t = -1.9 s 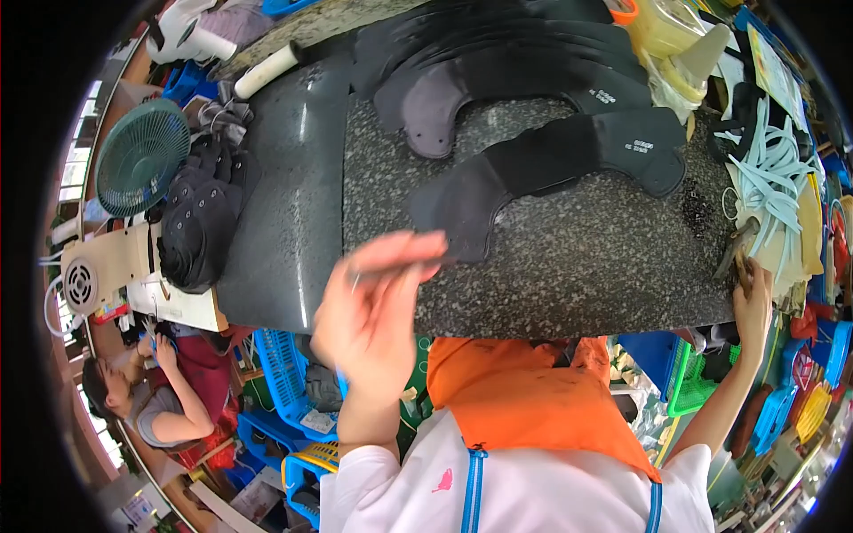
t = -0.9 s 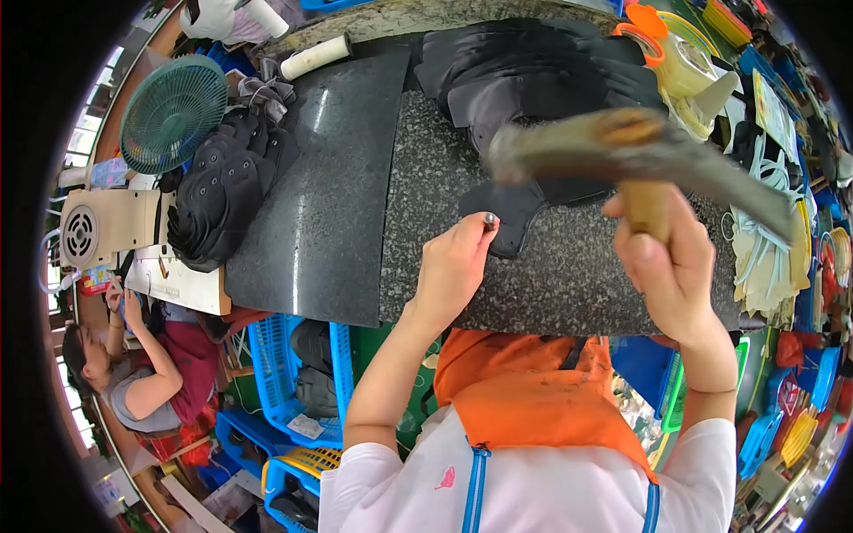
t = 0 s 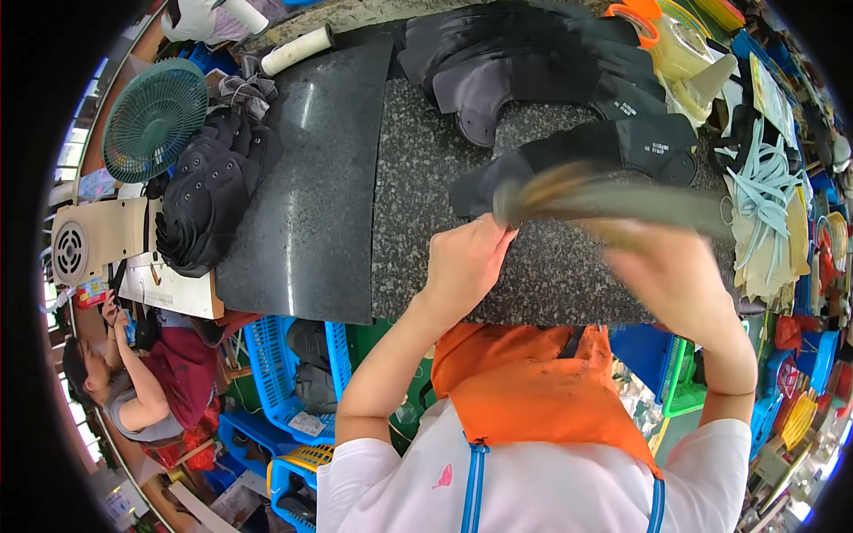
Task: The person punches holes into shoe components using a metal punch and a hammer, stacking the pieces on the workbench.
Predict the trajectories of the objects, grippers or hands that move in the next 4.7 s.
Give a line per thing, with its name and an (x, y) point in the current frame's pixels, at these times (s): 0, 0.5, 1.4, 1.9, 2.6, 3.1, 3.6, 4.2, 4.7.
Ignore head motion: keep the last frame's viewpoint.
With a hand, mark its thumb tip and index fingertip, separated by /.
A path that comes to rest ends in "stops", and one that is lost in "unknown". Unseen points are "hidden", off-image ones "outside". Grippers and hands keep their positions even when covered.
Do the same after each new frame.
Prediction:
wooden-handled hammer: (593, 211) (509, 224) (735, 205) (629, 244) (661, 233) (632, 225) (594, 236) (678, 140) (679, 174)
metal punch: (469, 193) (453, 179) (556, 212) (562, 177) (573, 188) (552, 159) (544, 160) (441, 125) (495, 157)
curved black shoe piece: (570, 147) (564, 154) (483, 154) (483, 154) (483, 154) (471, 155) (463, 158) (312, 153) (312, 153)
left hand: (498, 228)/(505, 216) (462, 181)/(463, 182) (556, 221)/(562, 213) (570, 195)/(571, 192) (572, 205)/(581, 195) (551, 174)/(547, 167) (546, 176)/(541, 168) (463, 131)/(463, 120) (502, 161)/(508, 157)
right hand: (602, 259)/(611, 227) (534, 250)/(557, 236) (720, 254)/(715, 232) (634, 275)/(652, 272) (665, 265)/(685, 265) (632, 252)/(652, 251) (605, 264)/(629, 256) (682, 173)/(682, 157) (686, 200)/(703, 197)

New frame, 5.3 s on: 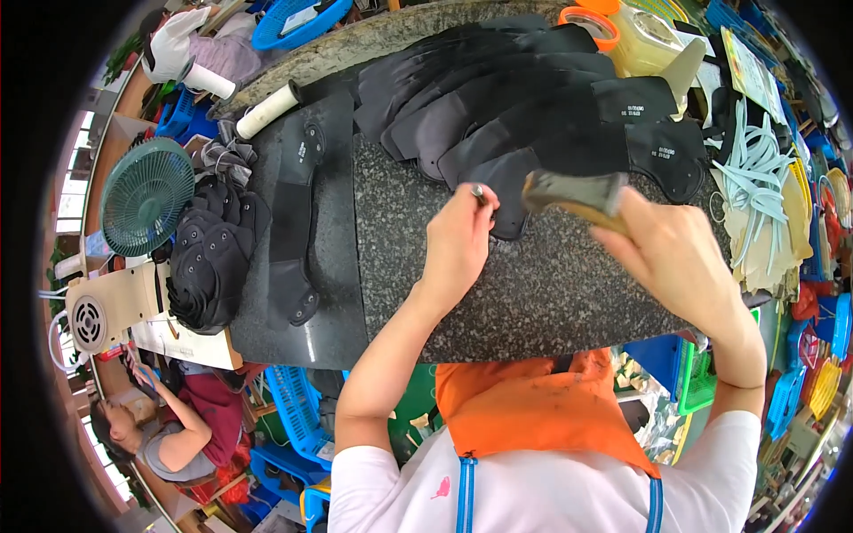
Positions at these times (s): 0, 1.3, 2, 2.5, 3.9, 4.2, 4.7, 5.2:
wooden-handled hammer: (584, 203) (607, 211) (644, 205) (628, 216) (527, 174) (525, 175) (525, 153) (655, 71)
metal punch: (480, 197) (448, 140) (522, 161) (559, 174) (283, 167) (443, 179) (467, 179) (491, 180)
curved black shoe piece: (580, 149) (479, 156) (468, 151) (468, 151) (271, 249) (278, 214) stops
left hand: (490, 200)/(498, 195) (442, 165)/(442, 155) (558, 207)/(561, 202) (569, 188)/(573, 182) (306, 153)/(300, 158) (454, 182)/(457, 175) (474, 183)/(473, 171) (490, 185)/(494, 182)
right hand: (603, 237)/(615, 218) (617, 239)/(639, 235) (645, 248)/(663, 239) (638, 245)/(660, 244) (550, 202)/(573, 194) (540, 200)/(565, 191) (542, 186)/(568, 171) (629, 136)/(625, 122)

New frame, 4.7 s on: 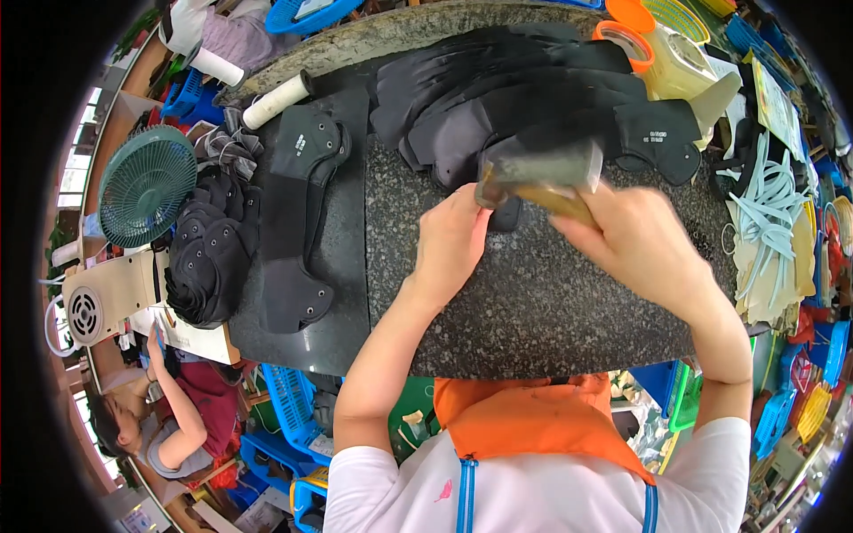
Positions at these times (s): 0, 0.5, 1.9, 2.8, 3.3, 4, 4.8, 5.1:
wooden-handled hammer: (549, 184) (700, 124) (728, 199) (809, 234) (611, 247) (526, 172) (468, 110) (474, 143)
metal punch: (482, 197) (507, 200) (540, 224) (580, 218) (546, 184) (445, 199) (424, 200) (391, 228)
curved black shoe piece: (570, 133) (570, 133) (570, 133) (570, 133) (445, 181) (291, 244) stops
curved black shoe piece: (533, 109) (533, 109) (533, 109) (533, 109) (533, 109) (533, 109) (526, 109) (560, 159)
left hand: (489, 202)/(489, 189) (506, 205)/(510, 202) (550, 236)/(552, 228) (584, 231)/(587, 222) (549, 201)/(545, 189) (460, 210)/(455, 185) (438, 209)/(437, 195) (406, 226)/(402, 212)
right hand: (564, 220)/(592, 206) (665, 190)/(660, 170) (715, 253)/(722, 241) (768, 284)/(756, 273) (618, 274)/(641, 270) (535, 204)/(560, 201) (488, 126)/(496, 110) (508, 150)/(517, 138)

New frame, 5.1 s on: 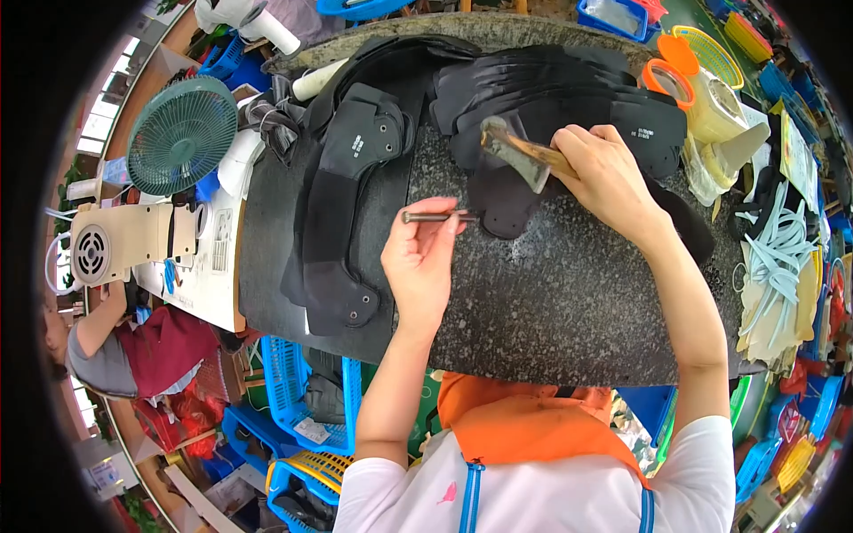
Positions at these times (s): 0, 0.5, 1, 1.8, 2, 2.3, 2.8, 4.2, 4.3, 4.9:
wooden-handled hammer: (526, 152) (584, 162) (608, 212) (560, 244) (553, 234) (527, 235) (634, 261) (710, 237) (793, 243) (604, 255)
metal punch: (437, 217) (478, 217) (484, 216) (477, 207) (477, 203) (476, 203) (545, 248) (591, 213) (601, 218) (529, 206)
curved black shoe piece: (606, 180) (592, 177) (592, 177) (592, 177) (592, 177) (594, 180) (510, 186) (504, 176) (504, 176) (437, 213)
left hand: (453, 218)/(450, 204) (485, 224)/(487, 211) (496, 222)/(501, 213) (487, 213)/(487, 209) (484, 210)/(485, 209) (483, 210)/(484, 206) (557, 249)/(564, 240) (598, 227)/(600, 221) (603, 230)/(606, 224) (526, 214)/(529, 201)
right hand: (556, 164)/(567, 154) (587, 208)/(603, 191) (610, 251)/(635, 235) (575, 271)/(598, 261) (572, 262)/(595, 251) (545, 260)/(568, 250) (636, 288)/(655, 282) (704, 274)/(716, 253) (753, 279)/(760, 258) (617, 279)/(634, 270)

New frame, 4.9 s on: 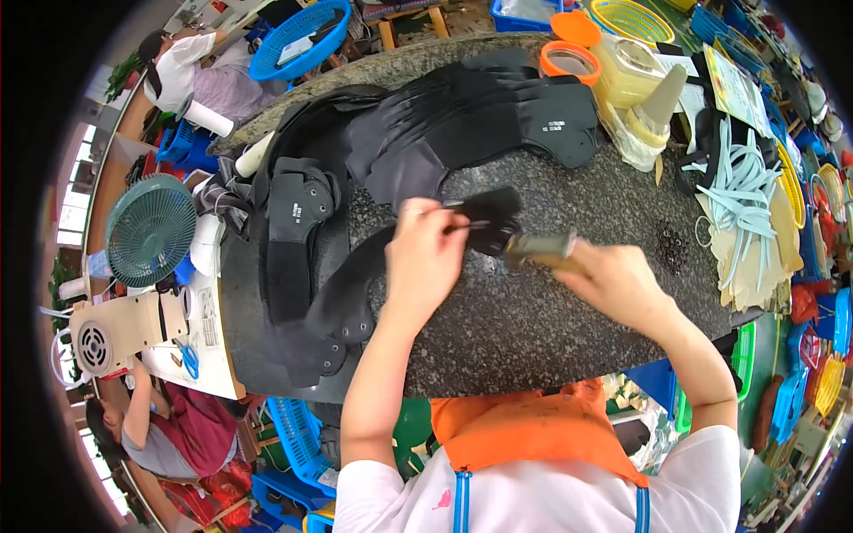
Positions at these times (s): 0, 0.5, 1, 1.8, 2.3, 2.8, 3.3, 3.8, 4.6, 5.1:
wooden-handled hammer: (546, 253) (618, 173) (618, 167) (588, 87) (523, 203) (555, 201) (599, 215) (592, 222) (802, 129) (607, 198)
metal punch: (460, 227) (394, 208) (440, 195) (468, 202) (454, 169) (481, 187) (509, 207) (515, 202) (530, 196) (521, 186)
curved black shoe piece: (373, 256) (283, 264) stops
curved black shoe piece: (473, 133) (473, 133) (473, 133) (473, 133) (473, 133) (448, 175) (441, 172) stops
left hand: (459, 234)/(458, 221) (407, 212)/(405, 200) (449, 199)/(451, 189) (474, 207)/(478, 201) (462, 176)/(463, 175) (365, 208)/(358, 206) (520, 213)/(525, 208) (522, 212)/(526, 205) (538, 201)/(541, 197) (528, 197)/(531, 191)
right hand: (565, 273)/(580, 259) (628, 205)/(628, 175) (634, 193)/(634, 163) (601, 133)/(601, 114) (543, 229)/(562, 217) (574, 229)/(594, 217) (612, 245)/(631, 235) (607, 249)/(628, 241) (776, 163)/(760, 142) (616, 240)/(638, 229)

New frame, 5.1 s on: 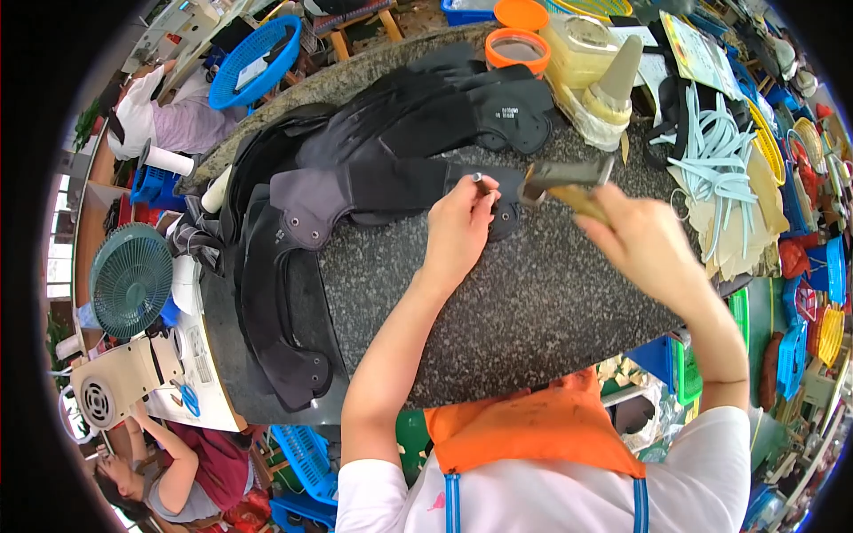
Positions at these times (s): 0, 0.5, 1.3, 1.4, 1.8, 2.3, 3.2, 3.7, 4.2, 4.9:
wooden-handled hammer: (570, 188) (505, 212) (607, 162) (601, 167) (568, 31) (519, 68) (426, 188) (547, 210) (648, 100) (576, 144)
metal punch: (482, 185) (450, 168) (393, 193) (400, 196) (409, 194) (418, 195) (406, 143) (439, 218) (471, 195) (473, 178)
curved black shoe piece: (396, 185) (368, 188) (268, 300) stops
curved black shoe piece: (429, 129) (429, 129) (429, 129) (429, 129) (429, 129) (429, 129) (495, 137) (382, 204) stops
left hand: (491, 195)/(494, 189) (457, 182)/(450, 188) (403, 193)/(406, 185) (409, 196)/(412, 189) (416, 200)/(417, 189) (426, 197)/(431, 190) (414, 162)/(405, 170) (459, 229)/(459, 219) (483, 208)/(483, 201) (486, 184)/(485, 179)
right hand: (585, 230)/(607, 216) (526, 235)/(547, 220) (620, 195)/(621, 169) (616, 195)/(621, 168) (560, 89)/(541, 72) (523, 125)/(544, 108) (447, 211)/(468, 198) (562, 238)/(581, 226) (630, 158)/(637, 148) (582, 182)/(592, 166)

